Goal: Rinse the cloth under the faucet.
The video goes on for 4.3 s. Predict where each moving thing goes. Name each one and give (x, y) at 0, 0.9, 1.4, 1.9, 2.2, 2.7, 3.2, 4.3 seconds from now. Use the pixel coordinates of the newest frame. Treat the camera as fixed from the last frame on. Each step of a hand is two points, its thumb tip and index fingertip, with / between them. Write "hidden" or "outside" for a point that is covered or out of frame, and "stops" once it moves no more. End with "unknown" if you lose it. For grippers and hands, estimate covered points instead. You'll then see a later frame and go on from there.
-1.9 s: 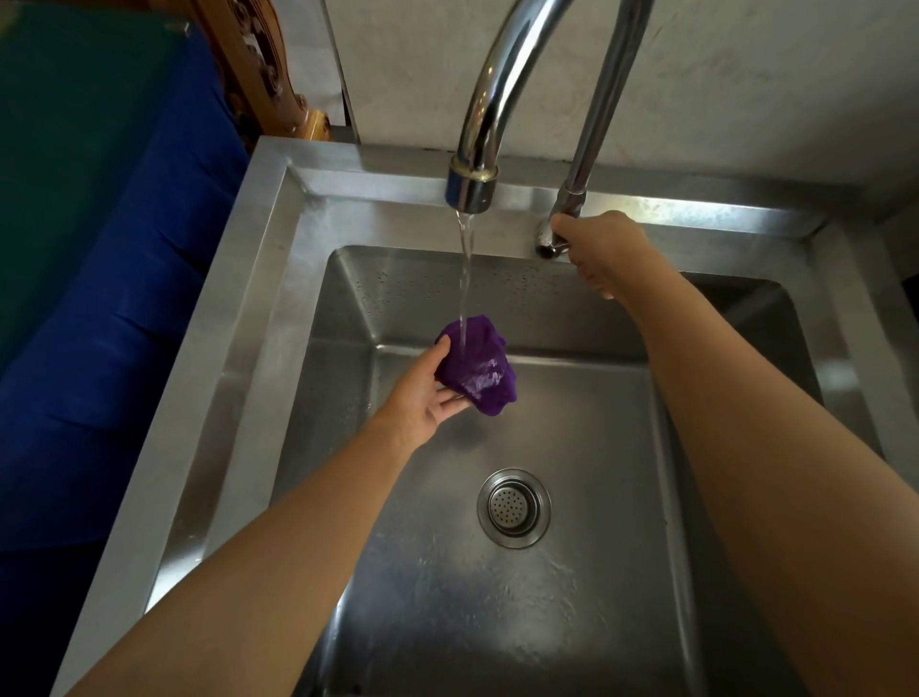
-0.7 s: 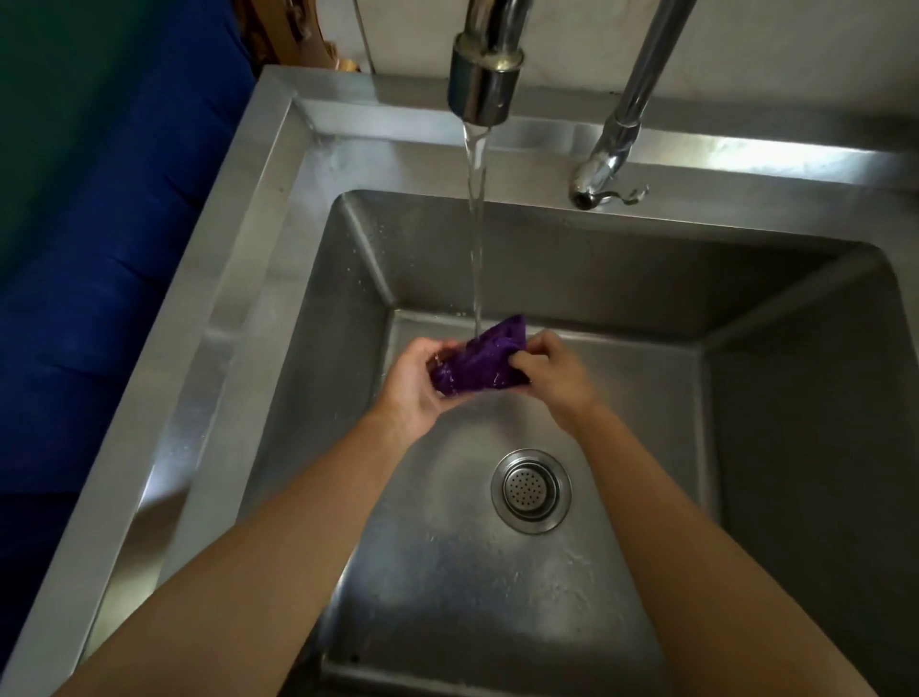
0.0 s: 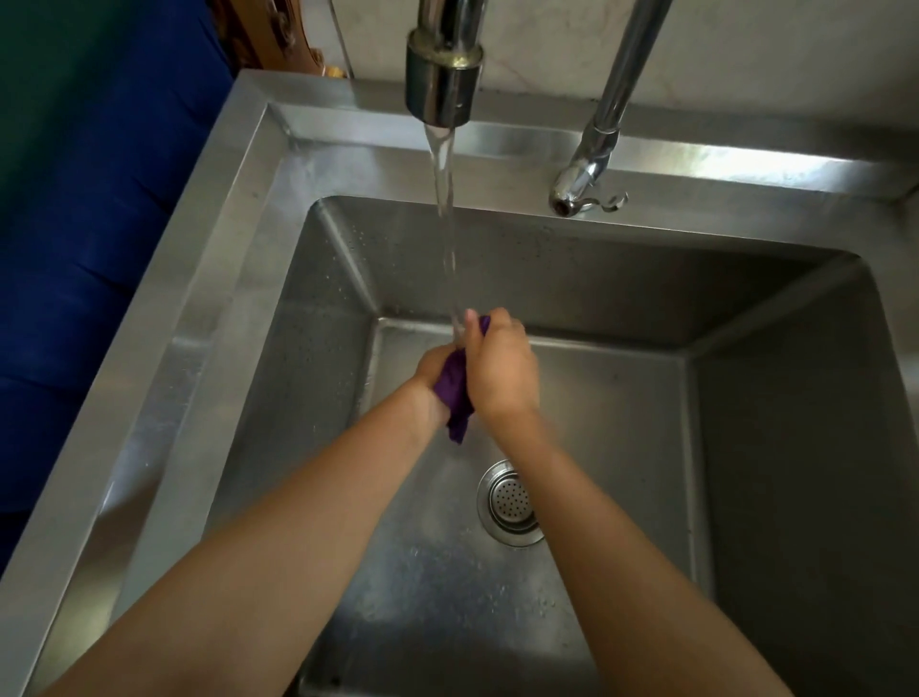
purple cloth: (455, 384) (468, 366) (461, 378) (456, 381) (461, 390) (461, 373) (456, 371) (465, 386)
left hand: (468, 339)/(480, 357) (447, 313)/(448, 322) (445, 343)/(445, 350) (447, 342)/(471, 360) (442, 352)/(468, 370) (433, 348)/(453, 358) (435, 345)/(459, 356) (441, 338)/(462, 372)
right hand: (469, 310)/(482, 328) (488, 326)/(480, 316) (486, 334)/(478, 324) (463, 369)/(461, 342) (454, 341)/(458, 358) (491, 377)/(482, 361) (471, 377)/(464, 334) (482, 343)/(478, 355)

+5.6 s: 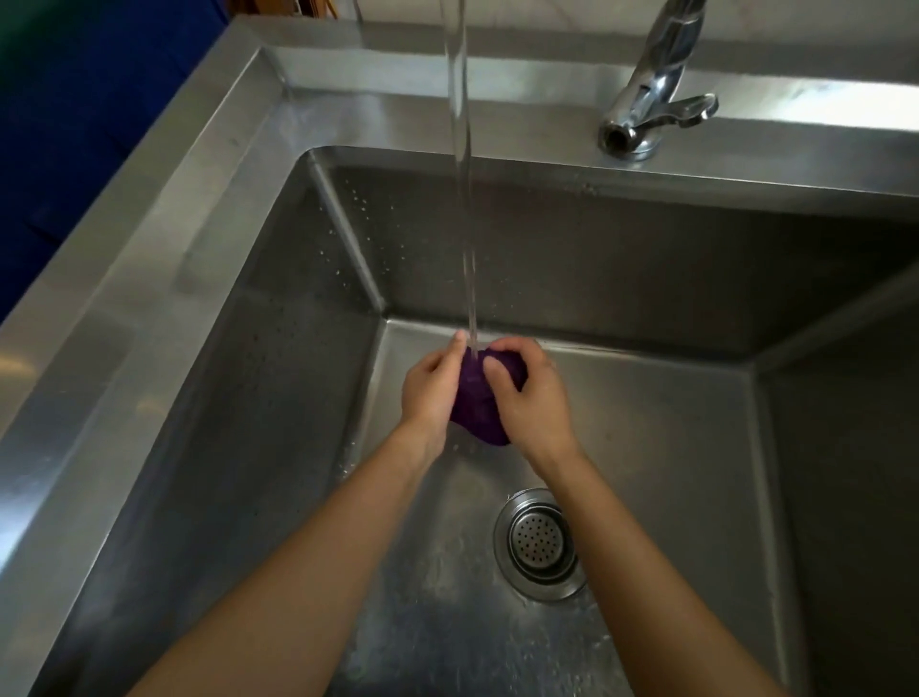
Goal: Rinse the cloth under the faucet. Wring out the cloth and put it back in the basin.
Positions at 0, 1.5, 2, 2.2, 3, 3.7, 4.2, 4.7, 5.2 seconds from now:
purple cloth: (481, 397) (476, 382) (494, 376) (499, 364) (489, 359) (498, 374) (534, 365) (532, 373) (504, 367)
chrome faucet lever: (684, 111) (684, 111) (684, 111) (684, 111) (669, 117) (672, 144) (683, 147) stops
left hand: (461, 331)/(474, 354) (452, 351)/(490, 367) (509, 328)/(525, 346) (513, 331)/(519, 341) (485, 290)/(500, 321) (485, 313)/(502, 344) (513, 297)/(557, 345) (509, 359)/(500, 347) (482, 297)/(511, 335)
right hand: (487, 358)/(486, 350) (512, 318)/(500, 325) (512, 339)/(520, 302) (587, 307)/(577, 293) (703, 86)/(627, 137) (694, 146)/(621, 161) (518, 393)/(532, 313) (540, 398)/(566, 362) (496, 420)/(513, 304)

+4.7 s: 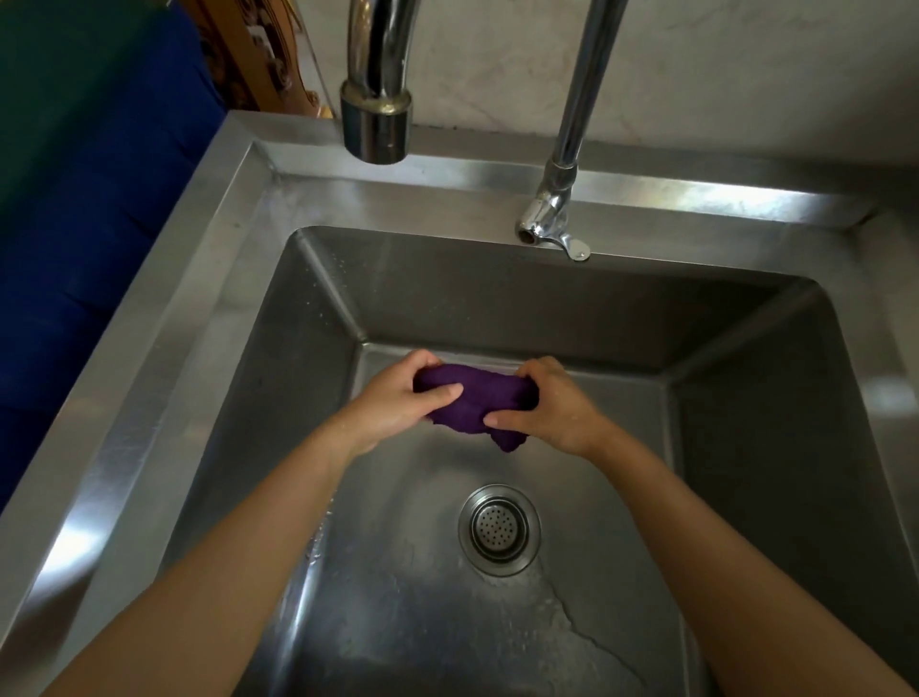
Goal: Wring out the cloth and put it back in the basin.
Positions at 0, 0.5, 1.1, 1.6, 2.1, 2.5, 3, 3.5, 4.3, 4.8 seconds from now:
purple cloth: (478, 400) (454, 398) (460, 411) (469, 425) (467, 428) (462, 421) (462, 413) (444, 414) (438, 398) (437, 355)
left hand: (459, 390)/(452, 380) (437, 342)/(462, 370) (431, 364)/(462, 382) (418, 365)/(466, 404) (437, 375)/(473, 403) (416, 373)/(452, 409) (436, 359)/(462, 403) (430, 375)/(454, 392) (409, 352)/(438, 393) (418, 332)/(447, 363)
right hand: (484, 419)/(505, 388) (448, 440)/(459, 352) (444, 421)/(468, 365) (455, 388)/(475, 401) (440, 421)/(438, 361) (462, 352)/(463, 385) (484, 357)/(474, 387) (417, 405)/(416, 373) (450, 352)/(447, 370) (448, 331)/(448, 347)

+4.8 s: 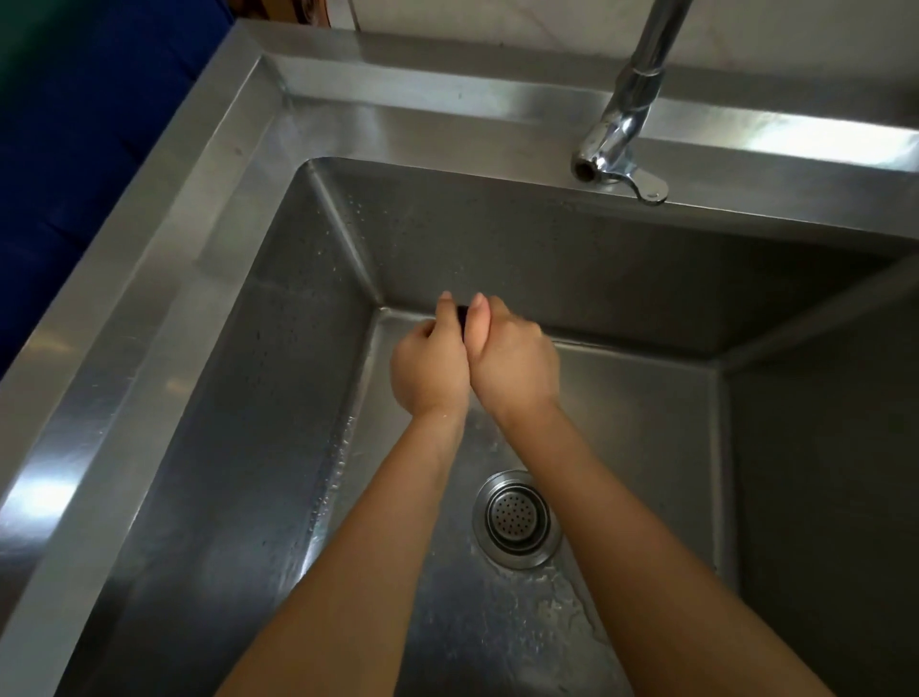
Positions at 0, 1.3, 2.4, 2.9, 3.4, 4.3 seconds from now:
purple cloth: (464, 319) (474, 364) (595, 423) (646, 499) outside hidden
left hand: (443, 291)/(475, 330) (441, 333)/(465, 355) (605, 344)/(597, 396) (648, 437)/(638, 468) outside unknown
right hand: (479, 290)/(477, 311) (450, 351)/(455, 327) (611, 344)/(584, 388) (676, 446)/(643, 482) outside unknown

